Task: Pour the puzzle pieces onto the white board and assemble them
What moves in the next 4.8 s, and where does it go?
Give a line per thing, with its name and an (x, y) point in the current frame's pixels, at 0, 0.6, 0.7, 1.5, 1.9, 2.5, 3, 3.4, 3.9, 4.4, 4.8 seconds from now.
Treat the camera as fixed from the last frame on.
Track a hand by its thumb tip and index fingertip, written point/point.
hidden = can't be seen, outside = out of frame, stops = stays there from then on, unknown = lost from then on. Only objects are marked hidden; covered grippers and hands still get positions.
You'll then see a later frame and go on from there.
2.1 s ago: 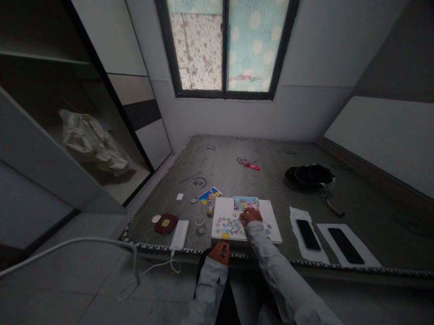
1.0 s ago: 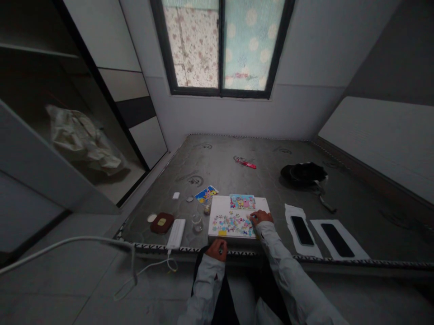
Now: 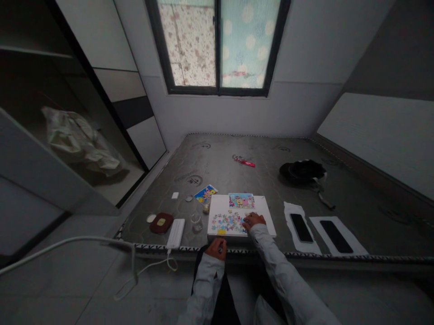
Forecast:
small jigsaw puzzle piece: hidden (238, 220) (237, 219) (248, 212) (250, 213) (254, 213) (261, 211) (262, 213) (256, 214) (258, 214) (250, 212)
right hand: (244, 224)/(245, 221) (242, 220)/(241, 219) (242, 218)/(241, 218) (248, 215)/(249, 213) (250, 215)/(252, 214) (255, 213)/(257, 215) (262, 211)/(263, 213) (262, 213)/(264, 214) (258, 214)/(259, 214) (260, 215)/(260, 215) (252, 216)/(252, 214)

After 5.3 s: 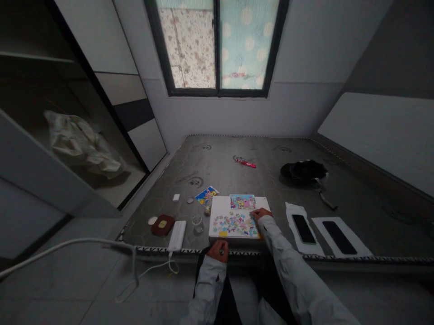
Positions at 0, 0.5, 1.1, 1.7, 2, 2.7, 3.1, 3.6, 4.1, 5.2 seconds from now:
right hand: (253, 214)/(254, 214) (252, 223)/(252, 220) (249, 218)/(248, 219) (248, 224)/(250, 224) (251, 222)/(252, 224) (246, 225)/(248, 224) (247, 223)/(247, 224) (243, 227)/(243, 227) (245, 221)/(246, 221) (252, 224)/(251, 224)

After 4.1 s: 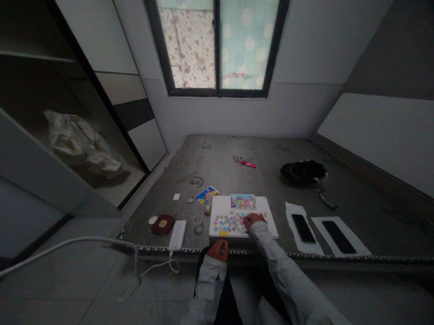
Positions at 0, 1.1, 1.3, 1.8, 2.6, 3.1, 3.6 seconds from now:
small jigsaw puzzle piece: hidden hidden hidden (256, 222) (256, 215) (263, 216) (265, 215)
right hand: (245, 220)/(246, 220) (252, 224)/(251, 224) (253, 226)/(252, 225) (257, 222)/(258, 222) (257, 218)/(255, 216) (269, 221)/(264, 216) (273, 252)/(270, 247)

